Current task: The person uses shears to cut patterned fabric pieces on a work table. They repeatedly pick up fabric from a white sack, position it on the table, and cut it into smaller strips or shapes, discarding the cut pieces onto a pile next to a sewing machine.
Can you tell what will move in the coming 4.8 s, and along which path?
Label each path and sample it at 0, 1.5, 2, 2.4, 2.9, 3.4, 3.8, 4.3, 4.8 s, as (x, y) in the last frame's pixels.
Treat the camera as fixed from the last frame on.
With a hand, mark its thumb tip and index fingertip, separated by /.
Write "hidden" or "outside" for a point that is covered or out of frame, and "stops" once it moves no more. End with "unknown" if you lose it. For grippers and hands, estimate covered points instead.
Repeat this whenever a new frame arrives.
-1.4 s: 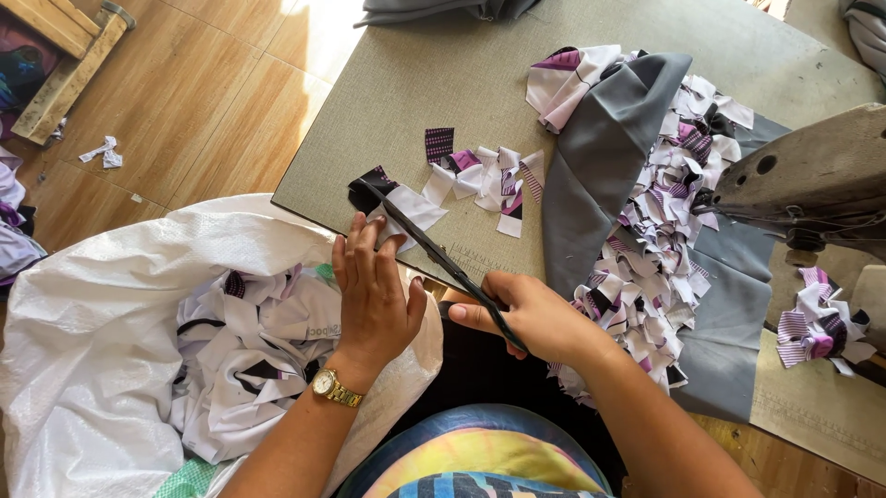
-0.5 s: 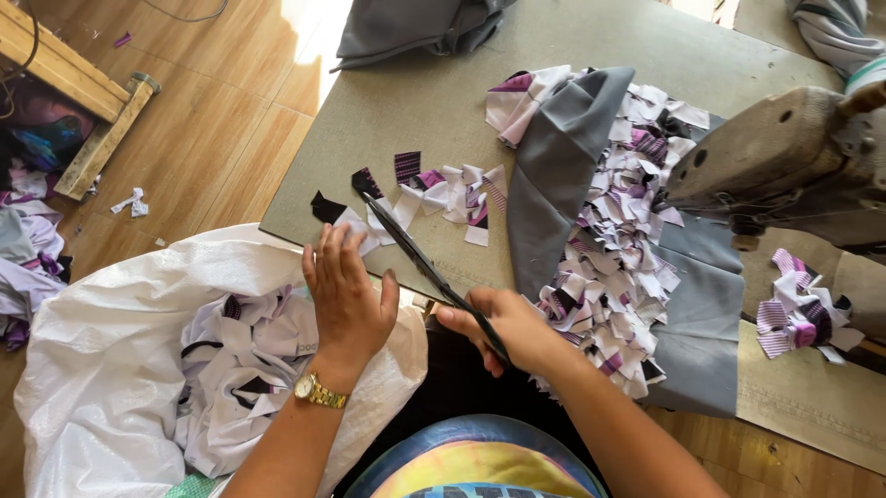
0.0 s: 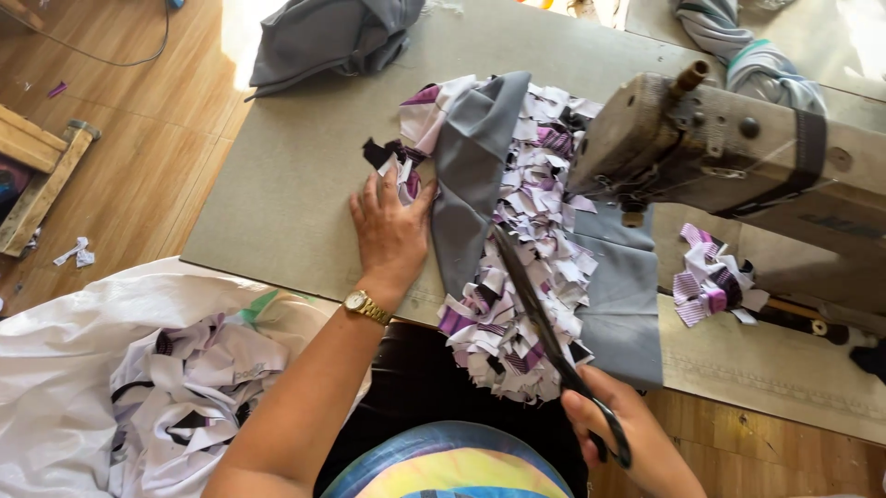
black shears: (551, 346) (625, 385) (579, 365) (601, 367) (570, 345) (553, 353) (548, 336) (551, 340) (550, 343)
white, purple and black fabric panel: (431, 111) (408, 122) (307, 162) (370, 59) (313, 183) (307, 202) (282, 173) (320, 194) (331, 193)
left hand: (421, 209)/(432, 179) (376, 170)/(380, 166) (302, 91)/(305, 94) outside/(320, 24) (257, 227)/(265, 228) (261, 210)/(256, 206) (304, 106)/(300, 98) (332, 277)/(329, 263) (335, 212)/(336, 176)
right hand: (563, 394)/(575, 415) (628, 441)/(637, 451) (578, 418)/(592, 432) (596, 418)/(612, 433) (574, 407)/(591, 421) (555, 399)/(575, 408) (546, 380)/(564, 395) (551, 384)/(569, 399) (549, 403)/(565, 406)

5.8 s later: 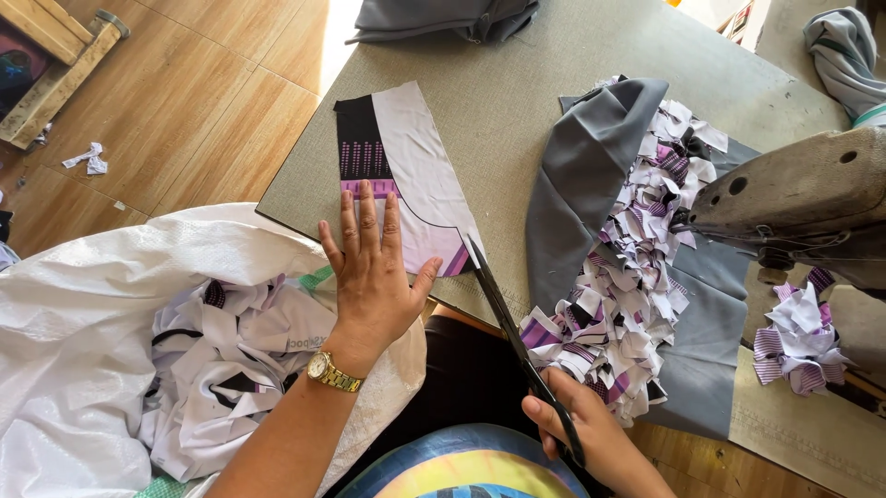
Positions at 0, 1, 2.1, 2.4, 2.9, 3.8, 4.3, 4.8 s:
black shears: (523, 357) (508, 329) (490, 282) (476, 264) (462, 227) (456, 176) (484, 175) (504, 215)
white, purple and black fabric panel: (401, 180) (404, 181) (400, 189) (404, 196) (404, 194) (407, 203) (396, 206) (408, 181)
long white fabric strip: hidden hidden hidden hidden hidden (457, 172) (289, 371) hidden
left hand: (440, 259)/(390, 192) (437, 261)/(386, 194) (493, 329)/(481, 274) (494, 337)/(477, 291) (493, 338)/(485, 288) (501, 301)/(492, 305) (222, 374)/(202, 366) (425, 234)/(420, 187)
right hand: (524, 401)/(542, 411) (504, 368)/(543, 384) (485, 316)/(519, 339) (468, 297)/(507, 322) (448, 248)/(484, 277) (463, 192)/(481, 221) (494, 184)/(498, 220) (498, 248)/(517, 265)

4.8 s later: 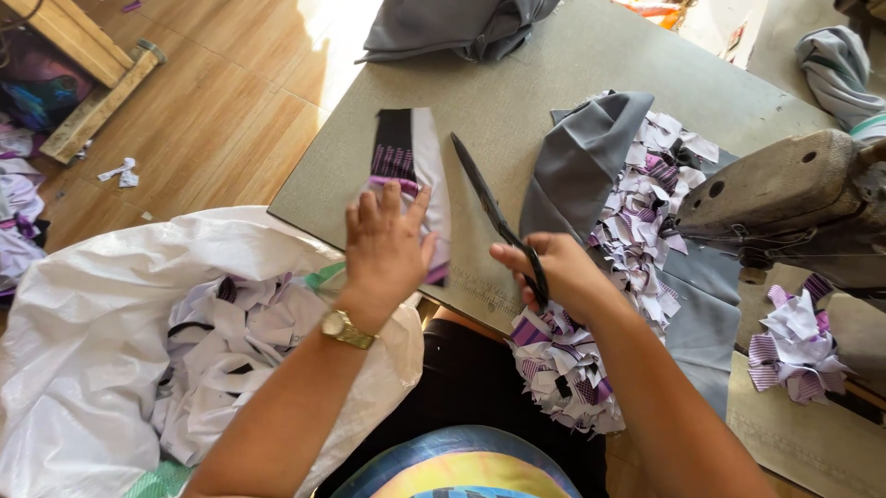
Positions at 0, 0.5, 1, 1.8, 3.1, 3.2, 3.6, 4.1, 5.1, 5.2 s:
black shears: (498, 221) (535, 303) (524, 312) (506, 287) (527, 323) (518, 325) (496, 296) (475, 267) (496, 263) (511, 268)
white, purple and black fabric panel: (410, 191) (405, 190) (391, 202) (380, 206) stops
left hand: (425, 240)/(421, 196) (393, 248)/(428, 216) (443, 255)/(452, 215) (436, 264)/(447, 227) (434, 268)/(428, 227) (434, 267)/(429, 231) (434, 268)/(431, 230) (433, 270)/(429, 231) (436, 272)/(433, 235) (438, 273)/(438, 233)
right hand: (492, 252)/(511, 269) (557, 336)/(538, 365) (535, 344)/(530, 377) (506, 320)/(533, 345) (536, 361)/(549, 384) (523, 366)/(544, 387) (492, 334)/(530, 350) (473, 309)/(506, 331) (493, 301)/(515, 326) (510, 305)/(535, 334)

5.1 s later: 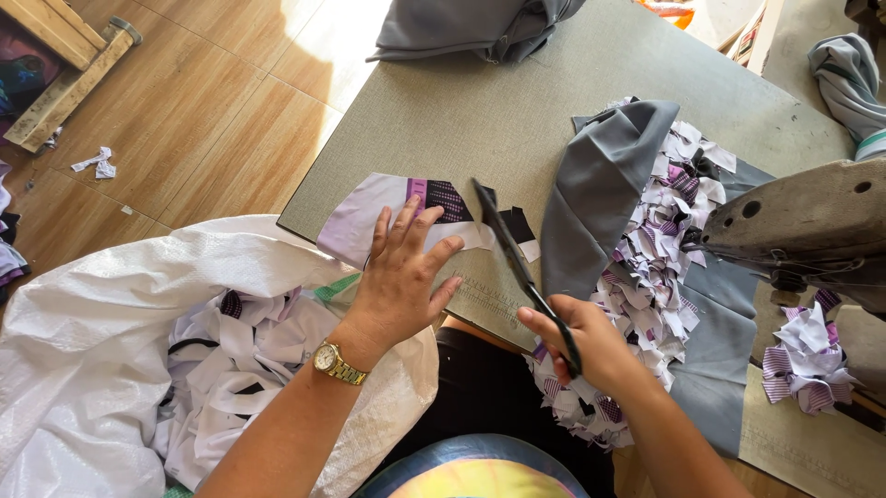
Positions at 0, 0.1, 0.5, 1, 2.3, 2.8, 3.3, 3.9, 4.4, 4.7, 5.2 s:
black shears: (523, 274) (539, 280) (539, 361) (508, 314) (511, 272) (506, 348) (496, 322) (479, 295) (472, 269) (520, 279) (503, 333)
left hand: (459, 282)/(458, 244) (462, 283)/(464, 242) (469, 299)/(452, 246) (467, 300)/(452, 250) (465, 302)/(448, 250) (466, 298)/(442, 258) (465, 302)/(442, 257) (466, 300)/(440, 258) (464, 303)/(441, 258) (464, 301)/(444, 248) (459, 302)/(432, 258)
right hand: (520, 314)/(542, 340) (538, 318)/(564, 348) (549, 405)/(561, 415) (503, 354)/(540, 369) (507, 314)/(527, 341) (507, 395)/(536, 408) (493, 368)/(529, 383) (473, 335)/(513, 352) (464, 307)/(494, 329) (515, 322)/(539, 347) (502, 382)/(532, 400)

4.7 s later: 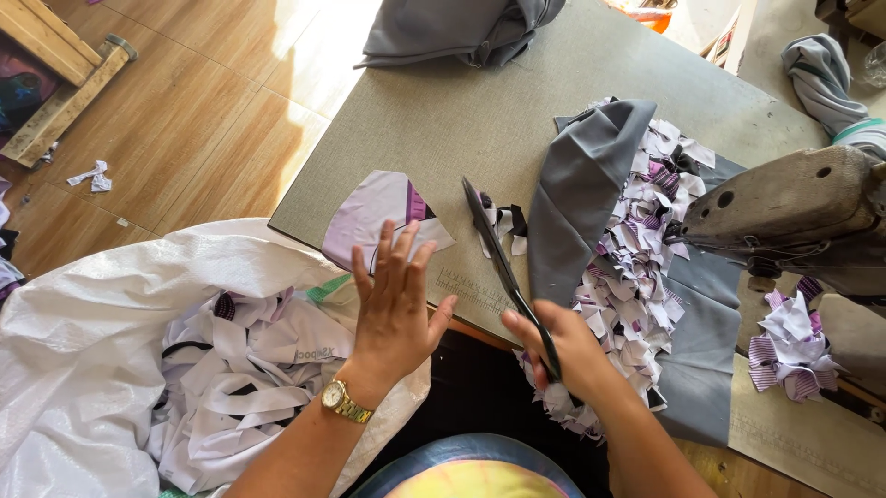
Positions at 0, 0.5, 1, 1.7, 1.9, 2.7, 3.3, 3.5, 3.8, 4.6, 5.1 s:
black shears: (507, 277) (492, 330) (479, 314) (446, 272) (432, 255) (512, 350) (472, 308) (462, 294) (452, 280) (483, 255) (483, 336)
bunch of cut fabric strips: (501, 225) (494, 224) (494, 224) (494, 224) (494, 224) (494, 224) (494, 224) (494, 224) (494, 224) (482, 218) (478, 216)
left hand: (453, 299)/(432, 248) (448, 301)/(420, 258) (446, 302)/(420, 259) (447, 305)/(418, 260) (443, 303)/(417, 260) (447, 300)/(416, 255) (445, 301)/(417, 257) (446, 299)/(417, 256) (450, 304)/(417, 256) (447, 306)/(422, 247) (448, 300)/(405, 252)
right hand: (503, 319)/(528, 343) (491, 378)/(522, 395) (476, 354)/(515, 368) (437, 317)/(473, 340) (426, 298)/(460, 321) (511, 394)/(539, 410) (469, 354)/(506, 366) (457, 341)/(494, 358) (448, 331)/(481, 350) (478, 295)/(502, 324) (484, 385)/(517, 400)

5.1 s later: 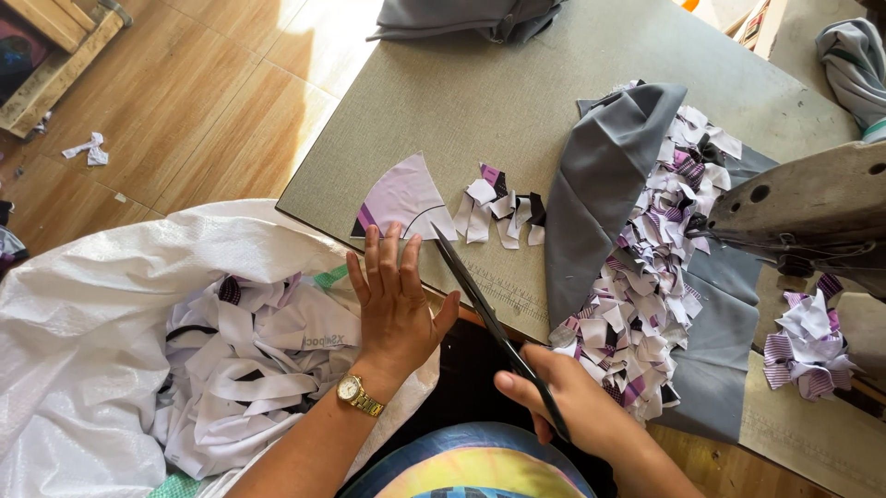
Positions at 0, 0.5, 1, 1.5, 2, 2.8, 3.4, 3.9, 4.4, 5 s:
black shears: (496, 328) (476, 304) (454, 269) (477, 241) (514, 350) (469, 296) (449, 269) (527, 312) (648, 387) (737, 454)
bunch of cut fabric strips: (500, 209) (500, 209) (500, 209) (500, 209) (500, 209) (500, 209) (500, 209) (500, 209) (524, 180) (702, 310)
left hand: (460, 289)/(417, 239) (460, 290)/(419, 241) (459, 290)/(418, 241) (459, 295)/(418, 239) (451, 287)/(407, 237) (450, 288)/(406, 241) (449, 290)/(408, 242) (452, 278)/(414, 222) (538, 226)/(532, 183) (675, 310)/(695, 302)
right hand: (495, 379)/(528, 394) (474, 347)/(494, 362) (453, 315)/(485, 332) (466, 277)/(493, 302) (511, 395)/(529, 399) (462, 342)/(493, 353) (451, 319)/(483, 333) (533, 355)/(555, 376) (651, 427)/(646, 456) (728, 495)/outside

